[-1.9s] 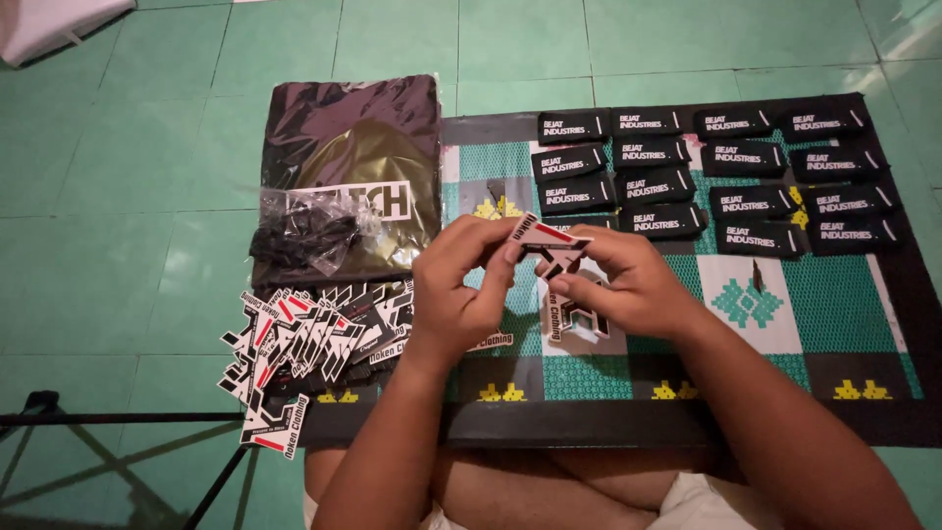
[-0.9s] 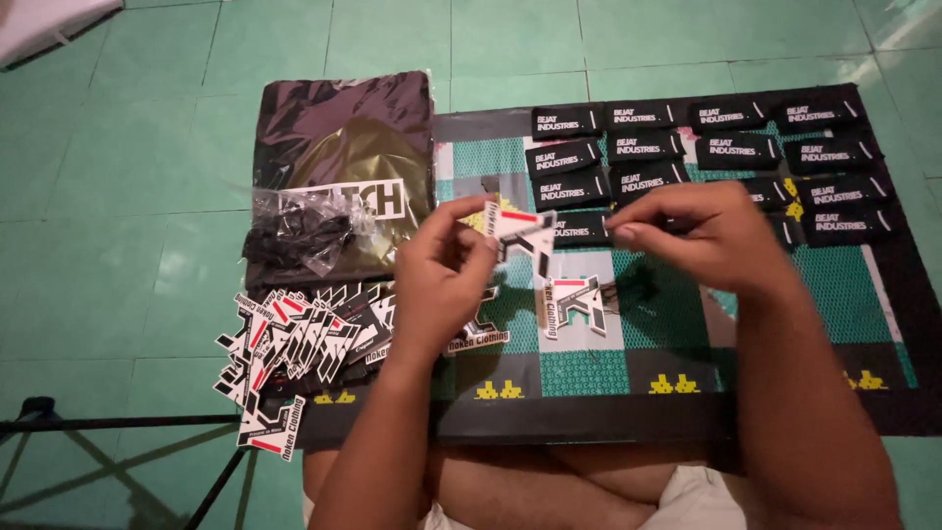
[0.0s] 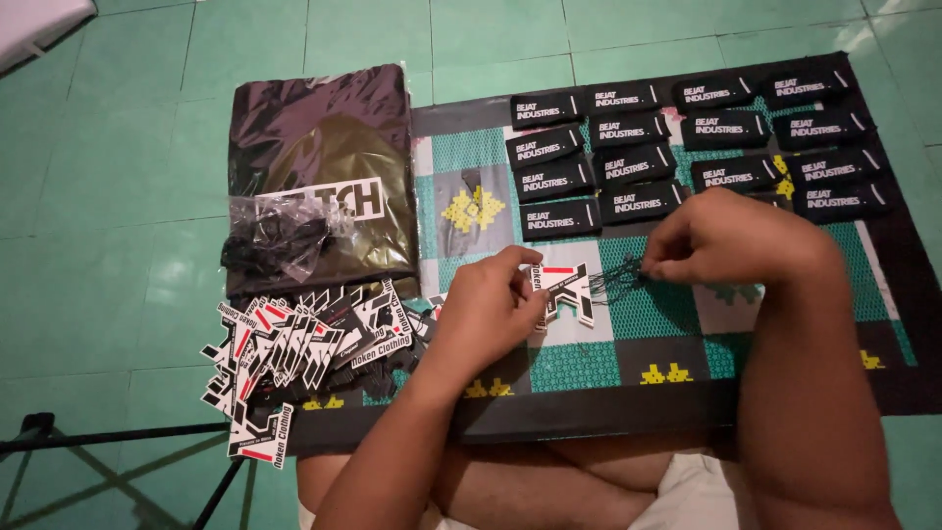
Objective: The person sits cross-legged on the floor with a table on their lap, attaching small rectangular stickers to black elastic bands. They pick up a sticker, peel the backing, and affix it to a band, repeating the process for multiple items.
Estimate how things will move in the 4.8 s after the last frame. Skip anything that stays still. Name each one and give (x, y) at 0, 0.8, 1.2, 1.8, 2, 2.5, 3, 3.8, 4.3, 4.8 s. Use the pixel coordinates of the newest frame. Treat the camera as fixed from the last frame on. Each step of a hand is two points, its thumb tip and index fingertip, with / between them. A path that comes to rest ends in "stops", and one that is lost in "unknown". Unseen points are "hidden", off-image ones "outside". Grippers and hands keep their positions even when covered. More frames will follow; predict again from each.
K-shaped Noken Clothing tag with string: hidden hidden hidden hidden hidden hidden (275, 324) (272, 325) (254, 343) (468, 245)
left hand: (540, 294)/(542, 264) (514, 305)/(526, 258) (521, 306)/(528, 259) (521, 307)/(531, 259) (489, 290)/(492, 242) (308, 353)/(295, 299) (265, 356)/(208, 320) (269, 354)/(231, 338) (278, 341)/(255, 338) (486, 242)/(477, 237)
right hand: (657, 276)/(644, 275) (614, 317)/(599, 277) (602, 319)/(595, 283) (602, 324)/(590, 285) (610, 300)/(611, 265) (603, 272)/(611, 258) (607, 262)/(611, 247) (607, 265)/(613, 242) (614, 262)/(609, 239) (544, 295)/(530, 241)

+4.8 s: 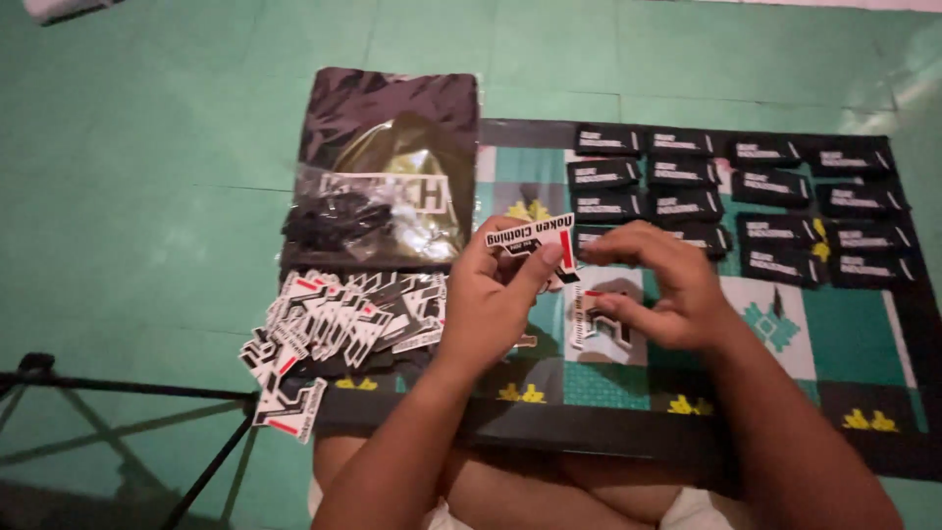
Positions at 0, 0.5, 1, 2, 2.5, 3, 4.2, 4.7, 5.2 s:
K-shaped Noken Clothing tag with string: (536, 246) (564, 258) (543, 252) (544, 254) (510, 238) (553, 278) (601, 316) stops
left hand: (560, 245)/(548, 239) (581, 261)/(565, 251) (567, 256)/(548, 244) (566, 260)/(547, 251) (541, 237)/(514, 232) (565, 272)/(558, 243) (582, 372)/(590, 259) (567, 328)/(584, 268) (568, 335)/(587, 268)
right hand: (597, 305)/(589, 253) (595, 286)/(575, 256) (573, 299)/(561, 286) (553, 315)/(551, 309) (575, 298)/(568, 290) (652, 279)/(633, 263) (662, 336)/(644, 292) (634, 339)/(632, 297) (643, 351)/(632, 297)

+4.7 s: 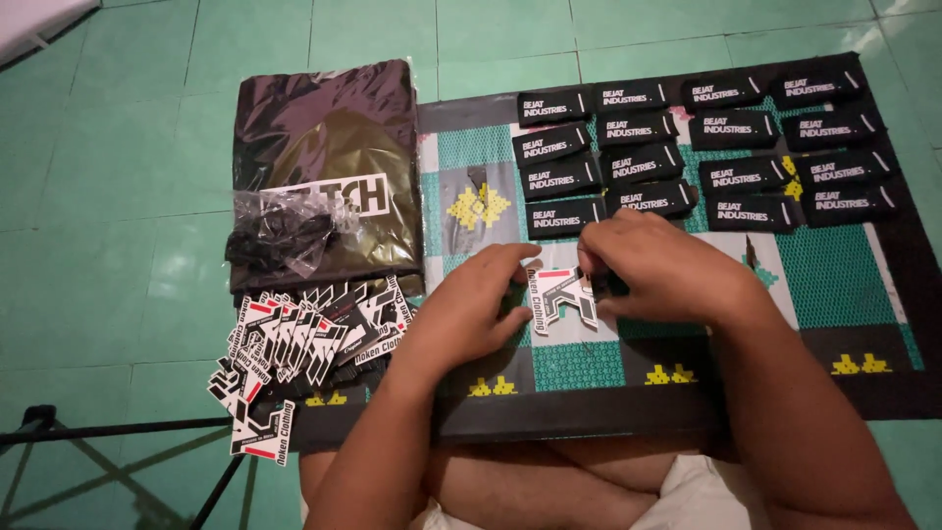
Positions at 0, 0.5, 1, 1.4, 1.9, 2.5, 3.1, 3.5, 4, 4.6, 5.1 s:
K-shaped Noken Clothing tag with string: (261, 317) (261, 317) (261, 317) (261, 317) (261, 317) (261, 317) (261, 317) (264, 325) (230, 354) (544, 285) (580, 269)
left hand: (527, 316)/(536, 251) (529, 324)/(539, 251) (533, 341)/(535, 249) (539, 343)/(540, 245) (542, 340)/(540, 246) (369, 310)/(328, 245) (283, 353)/(237, 319) (289, 358)/(236, 318) (241, 359)/(238, 342) (538, 289)/(540, 285) (590, 274)/(587, 266)
right hand: (603, 316)/(595, 272) (611, 328)/(593, 274) (604, 340)/(584, 265) (600, 338)/(579, 269) (603, 343)/(582, 273) (558, 257)/(579, 234) (528, 300)/(528, 282) (537, 340)/(539, 321) (552, 367)/(557, 348) (606, 360)/(585, 302) (600, 297)/(619, 252)

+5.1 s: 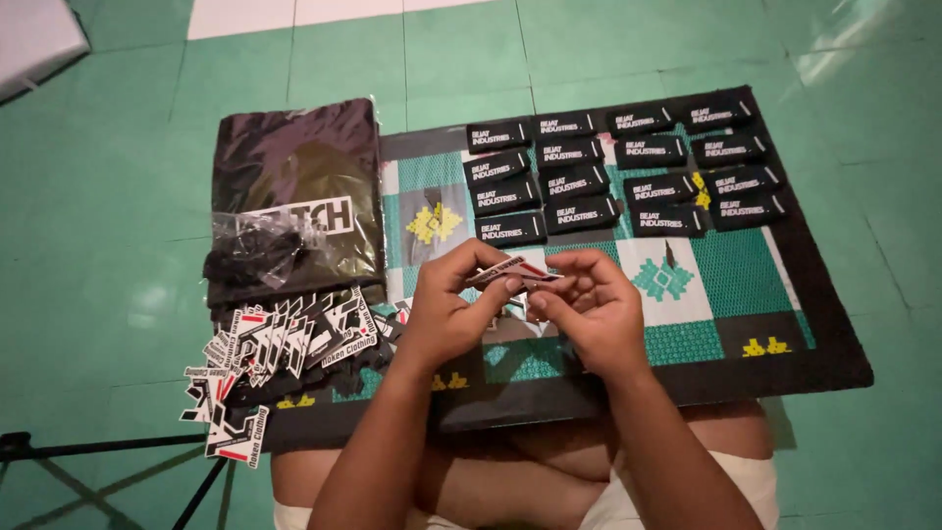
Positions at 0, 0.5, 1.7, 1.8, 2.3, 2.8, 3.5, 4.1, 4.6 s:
K-shaped Noken Clothing tag with string: (514, 275) (511, 281) (464, 259) (466, 261) (473, 265) (504, 292) (507, 297) stops
left hand: (518, 278)/(515, 272) (507, 276)/(499, 285) (460, 257)/(454, 266) (465, 260)/(457, 267) (474, 268)/(465, 234) (492, 284)/(499, 262) (496, 326)/(479, 257) (474, 308)/(482, 266) (484, 344)/(485, 262)
right hand: (537, 300)/(552, 261) (537, 299)/(539, 273) (542, 302)/(544, 297) (551, 295)/(551, 289) (566, 289)/(568, 279) (583, 270)/(580, 265) (578, 290)/(586, 253) (544, 320)/(535, 283) (541, 322)/(533, 282)

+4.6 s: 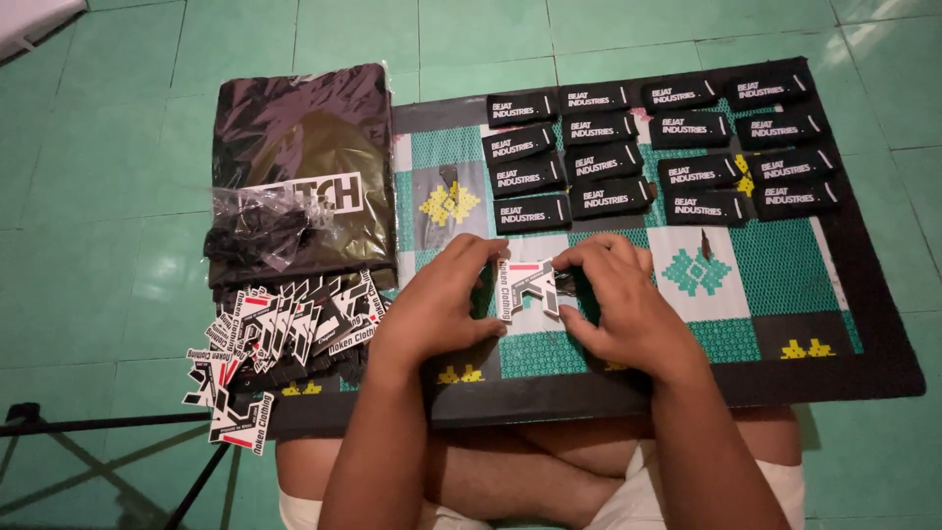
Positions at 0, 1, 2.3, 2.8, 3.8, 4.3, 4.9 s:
left hand: (502, 334)/(505, 246) (498, 318)/(501, 262) (499, 325)/(500, 267) (497, 324)/(498, 262) (497, 307)/(499, 264) (481, 310)/(481, 252) (244, 347)/(208, 312)
right hand: (563, 312)/(556, 269) (555, 320)/(552, 270) (565, 317)/(560, 270) (563, 319)/(568, 286) (562, 308)/(569, 313) (572, 300)/(573, 291) (578, 302)/(570, 286)

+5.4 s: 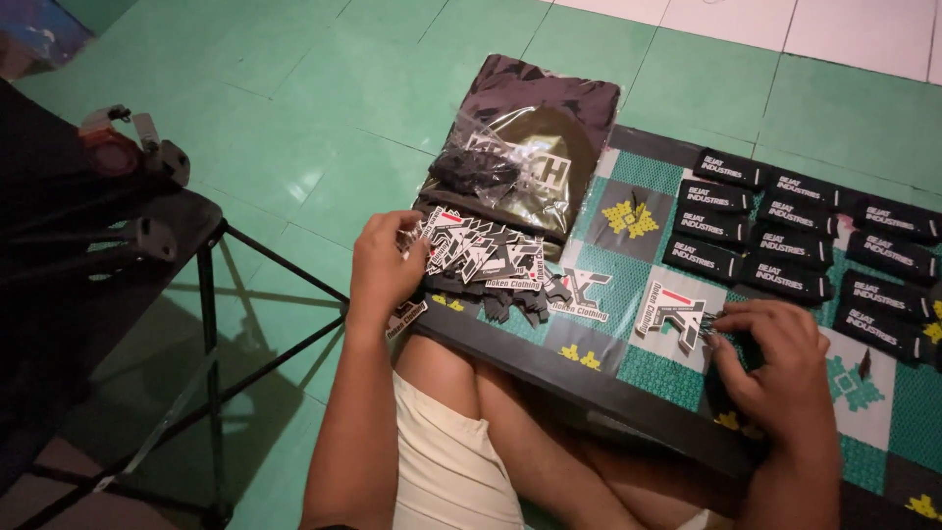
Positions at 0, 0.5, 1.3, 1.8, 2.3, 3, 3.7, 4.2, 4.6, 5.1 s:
K-shaped Noken Clothing tag with string: (403, 314) (396, 306) (391, 301) (418, 316) (447, 308) (683, 325) (688, 336) (645, 312) (632, 308) (643, 298)
left hand: (422, 240)/(420, 219) (389, 313)/(370, 297) (379, 286)/(381, 285) (408, 304)/(411, 300) (434, 283)/(438, 284) (717, 307)/(718, 308) (710, 327)/(719, 328) (676, 308)/(669, 300) (673, 295)/(661, 293) (673, 295)/(680, 275)
right hand: (716, 348)/(720, 330) (717, 343)/(717, 331) (715, 344)/(717, 329) (715, 346)/(714, 328) (718, 343)/(721, 324) (720, 351)/(727, 309) (661, 350)/(680, 334) (679, 339)/(684, 332) (700, 329)/(696, 323) (736, 323)/(732, 312)

